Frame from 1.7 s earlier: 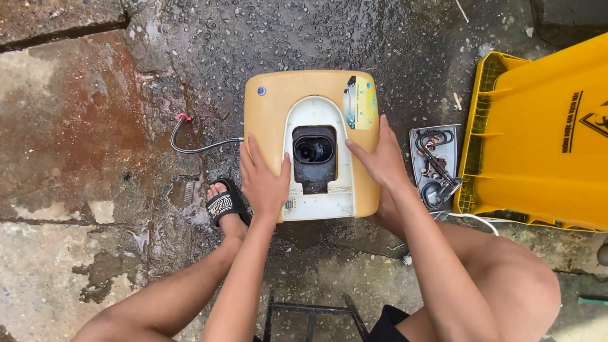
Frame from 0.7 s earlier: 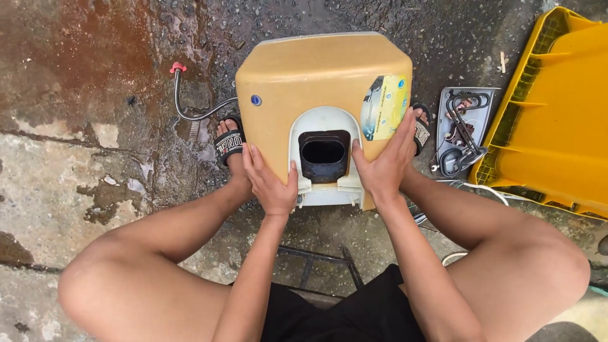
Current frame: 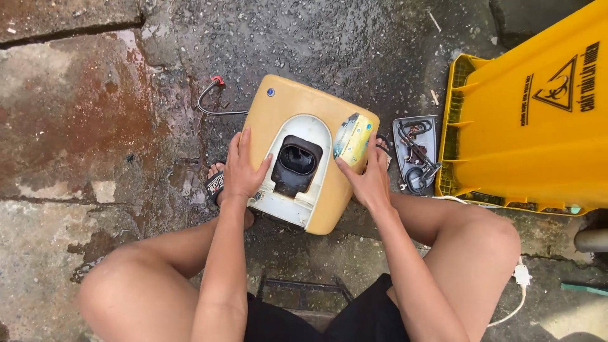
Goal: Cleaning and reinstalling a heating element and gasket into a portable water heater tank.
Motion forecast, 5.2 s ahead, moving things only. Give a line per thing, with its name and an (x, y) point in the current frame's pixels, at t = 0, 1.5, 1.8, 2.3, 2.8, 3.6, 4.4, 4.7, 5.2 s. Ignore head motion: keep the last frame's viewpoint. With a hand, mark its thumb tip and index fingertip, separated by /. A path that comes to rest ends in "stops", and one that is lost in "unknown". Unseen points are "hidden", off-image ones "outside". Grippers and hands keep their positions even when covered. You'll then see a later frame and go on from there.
beige water heater tank: (306, 154) (321, 139) (319, 140) (319, 137) (315, 142) (300, 139) stops
left hand: (272, 156)/(248, 127) (288, 155)/(242, 143) (292, 153)/(253, 139) (288, 160)/(243, 164) (288, 153)/(249, 161) (284, 115)/(247, 102) (352, 146)/(341, 123) stops
right hand: (338, 161)/(375, 133) (344, 121)/(374, 80) (343, 105)/(360, 85) (334, 100)/(354, 76) (341, 105)/(361, 90) (342, 134)/(367, 137) (459, 202)/(460, 212) (442, 190)/(441, 186) (421, 174)/(432, 178)

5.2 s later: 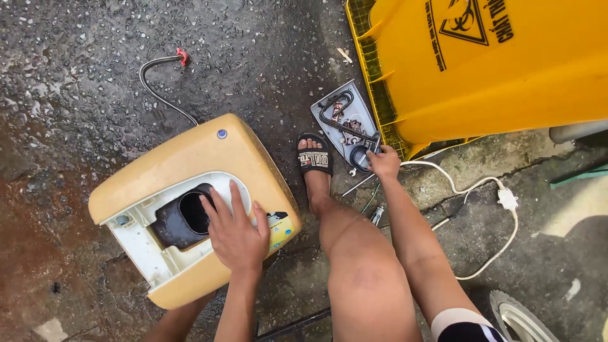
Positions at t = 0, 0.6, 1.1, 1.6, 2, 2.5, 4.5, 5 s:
coiled heating element with oval metal flange: (347, 126) (362, 110) (207, 288) (102, 312) outside outside hidden hidden
left hand: (255, 203)/(234, 182) (252, 204)/(231, 186) (103, 259)/(98, 233) (75, 321)/(84, 271) outside outside unknown
right hand: (368, 151)/(382, 147) (402, 144)/(403, 129) (274, 223)/(251, 236) outside (205, 210)/(182, 211) (328, 109)/(334, 88) (175, 252)/(150, 234) (188, 247)/(160, 223)

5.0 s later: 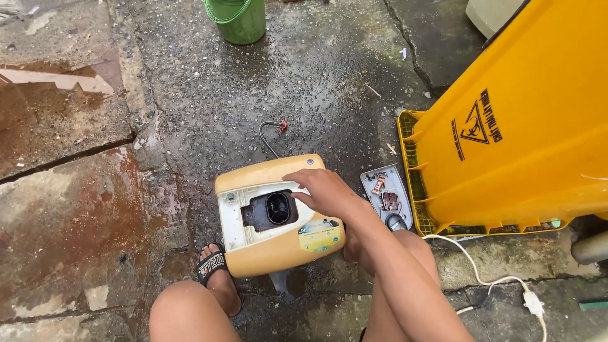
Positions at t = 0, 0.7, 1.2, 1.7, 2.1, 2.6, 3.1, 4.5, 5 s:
coiled heating element with oval metal flange: hidden (156, 188) (263, 175) (259, 177) (251, 192) (262, 203) (264, 200) (271, 198) (273, 210)
right hand: (297, 194)/(286, 178) (291, 191)/(285, 171) (278, 151)/(307, 124) (283, 148)/(297, 136) (279, 154)/(307, 127) (306, 137)/(327, 112) (330, 133)/(348, 110) stops

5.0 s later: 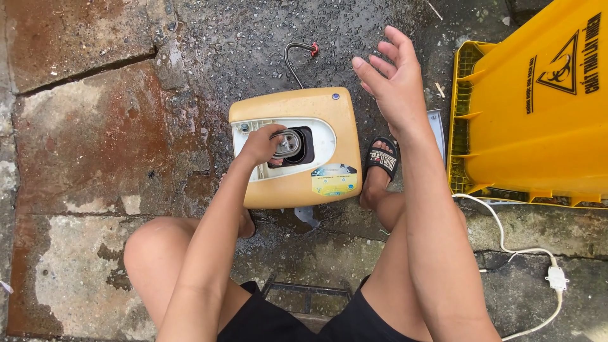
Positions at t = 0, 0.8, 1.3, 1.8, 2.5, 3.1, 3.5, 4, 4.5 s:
coiled heating element with oval metal flange: (287, 144) (297, 146) (292, 143) (290, 142) (293, 145) (297, 146) (300, 147) (298, 145) (296, 140)
left hand: (280, 137)/(286, 131) (280, 140)/(283, 135) (289, 136)/(286, 132) (283, 130)/(283, 131) (280, 139)/(280, 136) (282, 140)/(283, 135) (283, 144)/(284, 133) (290, 144)/(281, 143) (290, 144)/(282, 146)
right hand: (356, 62)/(385, 29) (351, 64)/(376, 31) (347, 66)/(370, 33) (342, 69)/(363, 35) (340, 69)/(361, 37) (339, 74)/(357, 42) (329, 85)/(345, 53) (310, 140)/(306, 136) (306, 144)/(305, 141)

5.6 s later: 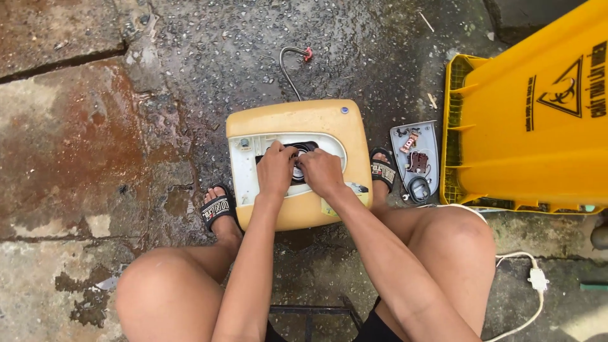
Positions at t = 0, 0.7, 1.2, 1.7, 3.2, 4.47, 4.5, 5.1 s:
black oval rubber gasket: hidden (450, 184) (419, 191) (519, 143) (302, 161) (301, 157) stops
left hand: (293, 159)/(296, 154) (290, 161)/(291, 161) (295, 164)/(294, 164) (293, 158)/(295, 158) (284, 160)/(286, 151) (293, 168)/(289, 168) (292, 167)/(289, 168) (288, 163)/(284, 163)
right hand: (301, 164)/(301, 166) (472, 194)/(475, 189) (412, 195)/(415, 194) (505, 147)/(508, 138) (301, 168)/(298, 164) (305, 167)/(302, 166) stops

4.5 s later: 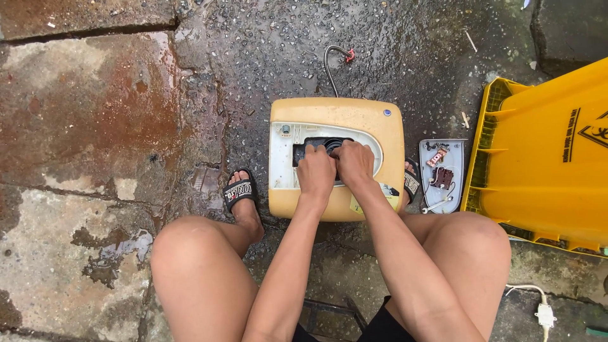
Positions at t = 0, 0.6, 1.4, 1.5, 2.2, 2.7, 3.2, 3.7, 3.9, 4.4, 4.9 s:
left hand: (327, 157)/(324, 157) (327, 152)/(322, 151) (327, 143)/(326, 144) (331, 149)/(329, 150) (333, 170)/(328, 169) (325, 151)/(328, 147) (333, 143)/(331, 147) (326, 145)/(326, 143) (329, 141)/(331, 141) (325, 143)/(327, 144) (326, 166)/(320, 161)

